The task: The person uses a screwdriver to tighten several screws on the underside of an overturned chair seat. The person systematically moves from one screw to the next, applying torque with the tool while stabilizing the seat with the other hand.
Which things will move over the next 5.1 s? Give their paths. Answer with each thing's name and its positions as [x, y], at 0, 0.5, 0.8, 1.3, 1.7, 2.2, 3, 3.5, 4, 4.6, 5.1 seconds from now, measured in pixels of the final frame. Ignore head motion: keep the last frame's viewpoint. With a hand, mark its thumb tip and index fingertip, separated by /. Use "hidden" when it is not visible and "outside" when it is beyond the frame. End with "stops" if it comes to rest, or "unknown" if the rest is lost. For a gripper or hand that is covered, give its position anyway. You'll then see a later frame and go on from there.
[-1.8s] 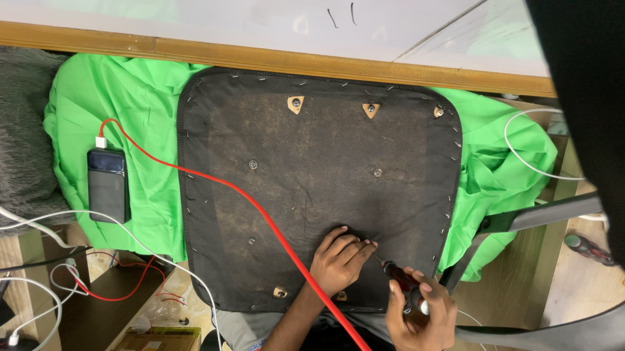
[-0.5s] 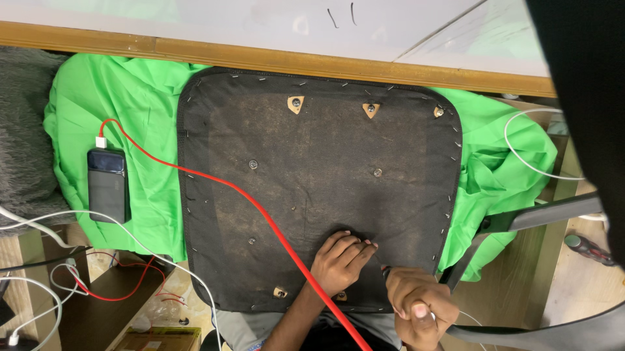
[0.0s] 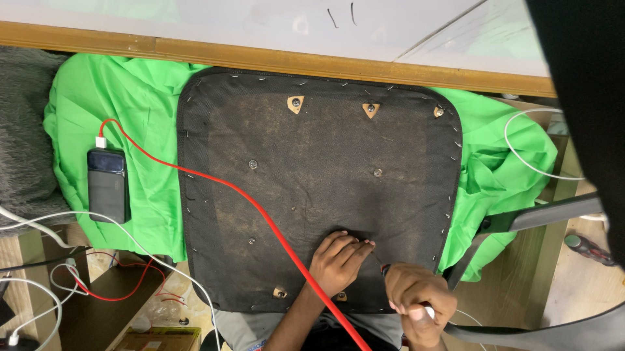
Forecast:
red and black screwdriver: [400, 284] [402, 278] [398, 275] [409, 301] [431, 284] [331, 245] [228, 286] [226, 286] [229, 259] [238, 275] [230, 271]
left hand: [367, 249]/[372, 243] [367, 250]/[372, 244] [365, 249]/[363, 248] [323, 249]/[324, 233] [281, 248]/[266, 224] [245, 247]/[219, 237] [246, 253]/[221, 233] [253, 250]/[230, 234] stops
right hand: [416, 310]/[404, 311] [416, 300]/[408, 302] [370, 252]/[375, 256] [375, 261]/[372, 258] [378, 259]/[378, 258] [287, 252]/[286, 252] [244, 252]/[243, 249] [246, 255]/[242, 251] [245, 248]/[245, 242] stops

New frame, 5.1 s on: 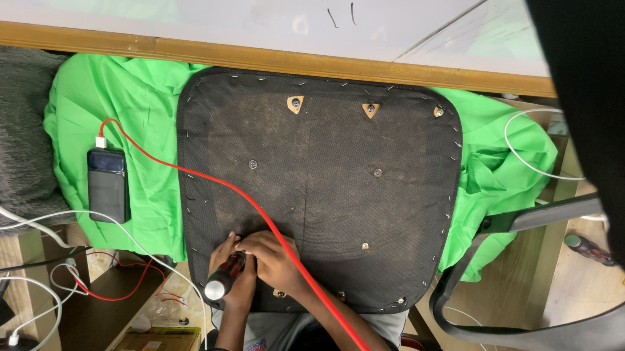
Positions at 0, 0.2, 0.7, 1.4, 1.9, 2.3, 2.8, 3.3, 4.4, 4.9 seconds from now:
red and black screwdriver: [229, 270] [234, 268] [231, 276] [229, 279] [236, 274] [222, 294] [241, 279] [226, 293] [233, 284] [232, 279]
left hand: [249, 250]/[233, 233] [247, 252]/[232, 234] [254, 244]/[234, 230] [254, 243]/[237, 229] [257, 245]/[245, 232] [258, 248]/[247, 233] [256, 246]/[244, 232] [253, 247]/[242, 233] [250, 253]/[209, 231] [248, 249]/[211, 230]
right hand: [248, 248]/[242, 246] [247, 248]/[242, 245] [249, 253]/[238, 247] [245, 250]/[239, 247] [249, 251]/[241, 247] [247, 258]/[238, 253] [249, 254]/[243, 250] [239, 255]/[245, 254] [248, 257]/[232, 257] [247, 261]/[230, 250]

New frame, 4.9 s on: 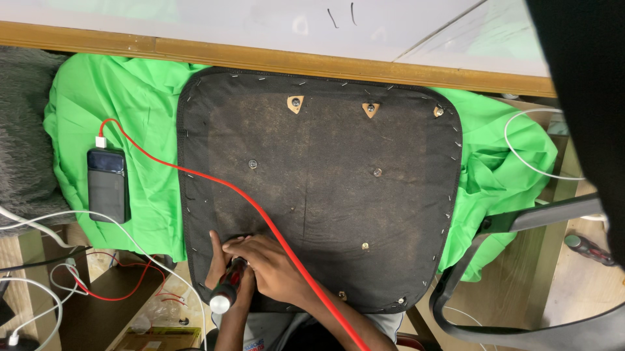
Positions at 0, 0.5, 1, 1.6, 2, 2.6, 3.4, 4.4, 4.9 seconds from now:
red and black screwdriver: [231, 279] [225, 264] [226, 262] [211, 291] [225, 277] [226, 268] [225, 279] [237, 284] [249, 287]
left hand: [247, 249]/[210, 230] [250, 248]/[213, 232] [250, 248]/[212, 231] [249, 252]/[214, 232] [250, 252]/[216, 232] [250, 253]/[223, 232] [250, 250]/[228, 231] [249, 253]/[222, 232] [247, 249]/[219, 232]
right hand: [246, 262]/[229, 250] [242, 254]/[245, 243] [246, 252]/[234, 246] [241, 260]/[231, 257] [245, 257]/[236, 251] [245, 255]/[232, 248] [242, 255]/[244, 254] [248, 260]/[245, 256] [245, 272]/[241, 261]

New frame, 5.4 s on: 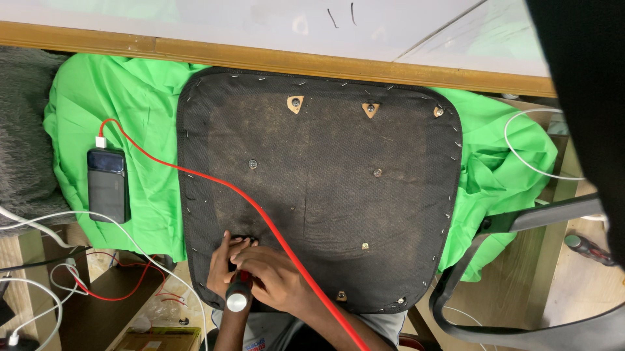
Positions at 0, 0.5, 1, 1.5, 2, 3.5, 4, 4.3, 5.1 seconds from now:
red and black screwdriver: [242, 282] [223, 299] [235, 286] [244, 281] [234, 291] [253, 280] [242, 283] [246, 284] [249, 278]
left hand: [246, 247]/[226, 230] [254, 242]/[229, 230] [248, 247]/[241, 236] [259, 249]/[254, 241] [253, 250]/[250, 245] [258, 250]/[250, 237] stops
right hand: [237, 274]/[242, 264] [235, 284]/[230, 276] [240, 276]/[227, 264] [238, 278]/[237, 268] [225, 283]/[232, 274] [251, 272]/[245, 255] [255, 269]/[239, 259] [248, 270]/[245, 261] [239, 273]/[247, 258]

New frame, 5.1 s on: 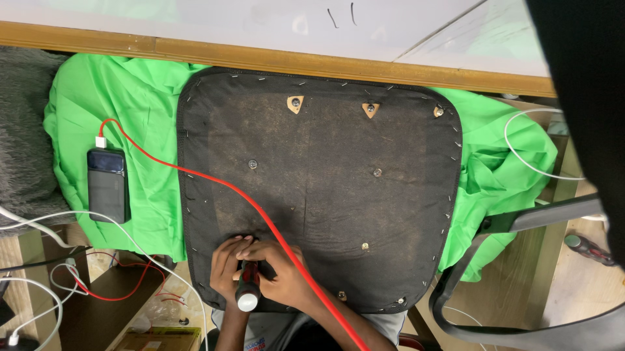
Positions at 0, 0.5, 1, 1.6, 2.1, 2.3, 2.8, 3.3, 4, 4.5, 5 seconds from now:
red and black screwdriver: [249, 278] [245, 271] [235, 281] [234, 280] [228, 291] [242, 279] [257, 249] [255, 266] [224, 273] [395, 212] [454, 182]
left hand: [255, 250]/[249, 238] [253, 250]/[247, 238] [257, 249]/[251, 237] [256, 249]/[252, 239] [255, 243]/[252, 237] [254, 249]/[250, 239] [250, 246]/[245, 241] [253, 248]/[238, 245] [255, 251]/[231, 241] [252, 246]/[255, 239] [304, 243]/[296, 217]
right hand: [239, 273]/[248, 258] [255, 266]/[234, 250] [247, 267]/[241, 256] [242, 274]/[232, 258] [240, 277]/[239, 265] [239, 270]/[251, 257] [260, 251]/[246, 231] [256, 249]/[247, 245] [243, 252]/[245, 251] [341, 214]/[348, 211] [397, 185]/[404, 183]

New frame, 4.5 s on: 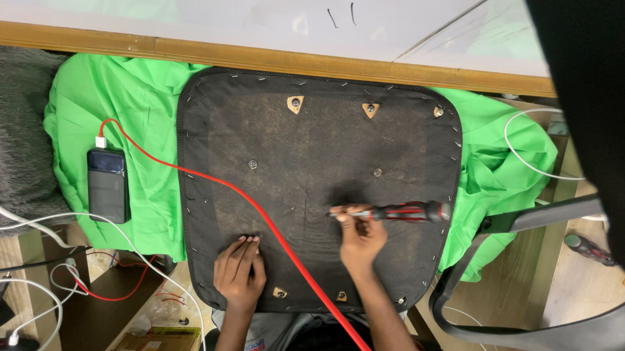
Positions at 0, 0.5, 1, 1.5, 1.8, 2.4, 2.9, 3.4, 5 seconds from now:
red and black screwdriver: [395, 212] [455, 183] [450, 193] [420, 185] [415, 182] [413, 188] [423, 178] [420, 177] [420, 198]
left hand: [253, 246]/[255, 239] [305, 243]/[296, 217] [295, 225]/[288, 203] stops
right hand: [341, 214]/[349, 211] [398, 185]/[405, 183] [397, 174]/[402, 174] [384, 173]/[387, 174] [382, 172]/[386, 171] [379, 173]/[385, 172] [378, 174]/[385, 169] [380, 175]/[385, 171] [375, 174]/[382, 169]

